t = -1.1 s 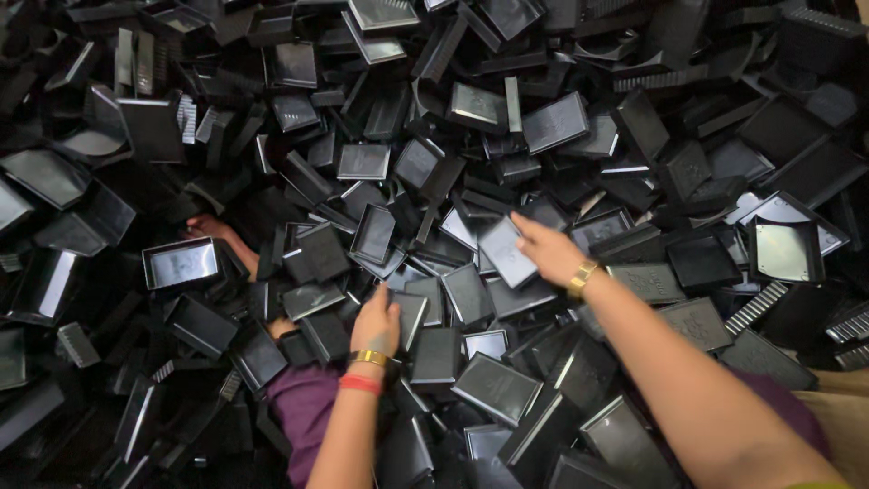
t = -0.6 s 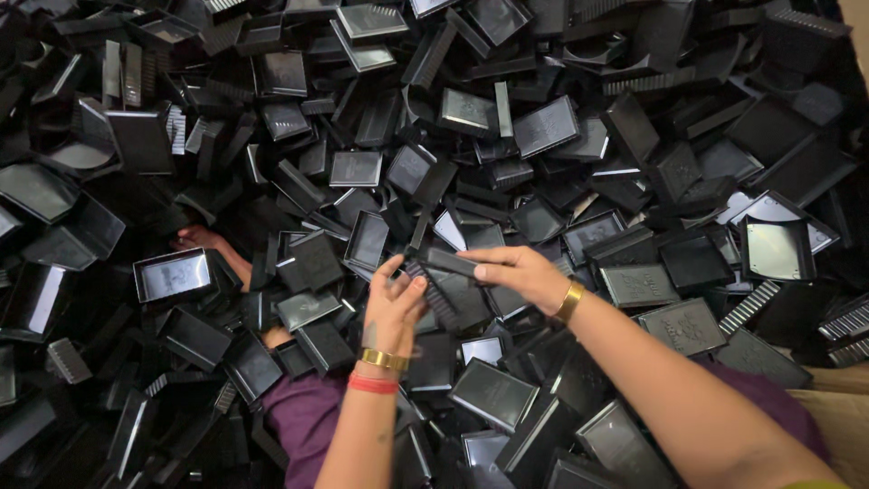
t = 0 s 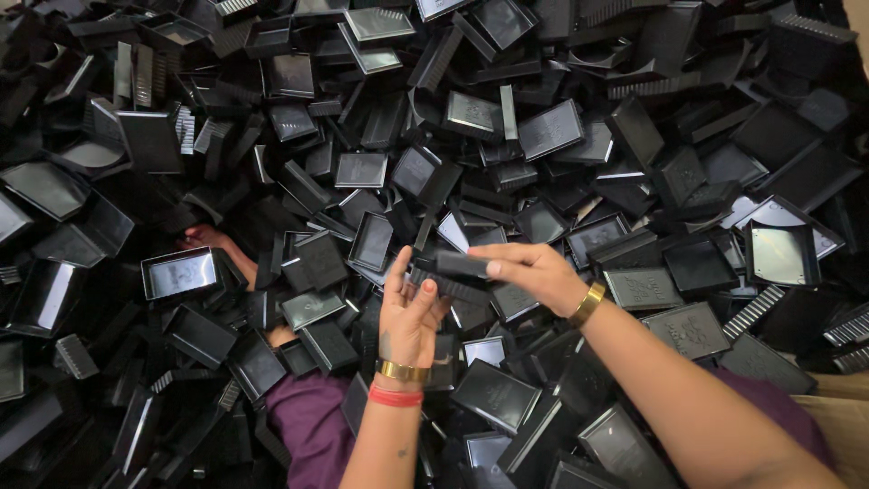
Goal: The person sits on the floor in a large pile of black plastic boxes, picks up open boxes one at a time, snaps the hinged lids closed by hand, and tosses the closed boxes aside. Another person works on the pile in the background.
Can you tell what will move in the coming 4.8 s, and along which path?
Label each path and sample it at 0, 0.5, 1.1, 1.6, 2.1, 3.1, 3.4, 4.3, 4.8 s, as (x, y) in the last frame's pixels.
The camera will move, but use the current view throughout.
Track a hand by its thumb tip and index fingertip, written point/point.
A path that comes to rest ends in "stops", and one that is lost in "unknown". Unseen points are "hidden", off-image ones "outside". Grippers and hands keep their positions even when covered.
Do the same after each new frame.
black plastic box lid: (462, 266) (538, 296) (564, 381) (590, 465) stops
black ribbed box base: (448, 288) (532, 312) hidden hidden hidden hidden hidden hidden hidden
small black ribbed box: hidden hidden hidden (453, 312) (484, 304) (499, 384) (510, 465) stops
small black plastic box: hidden hidden hidden hidden hidden hidden hidden (482, 269) (457, 271)
small black box half: hidden hidden hidden hidden hidden (327, 262) (327, 262) (332, 259) (449, 285)
left hand: (435, 283)/(413, 250) (554, 341)/(513, 283) (426, 351)/(418, 328) (425, 329)/(410, 304) (334, 309)/(329, 292) (464, 327)/(463, 328) (388, 287)/(390, 273) (378, 289)/(360, 279) (463, 296)/(426, 264)
right hand: (489, 272)/(472, 256) (558, 239)/(527, 259) (514, 247)/(485, 278) (465, 340)/(446, 284) (487, 274)/(471, 288) (506, 290)/(485, 304) (481, 323)/(480, 318) (485, 281)/(479, 252) (489, 288)/(469, 268)

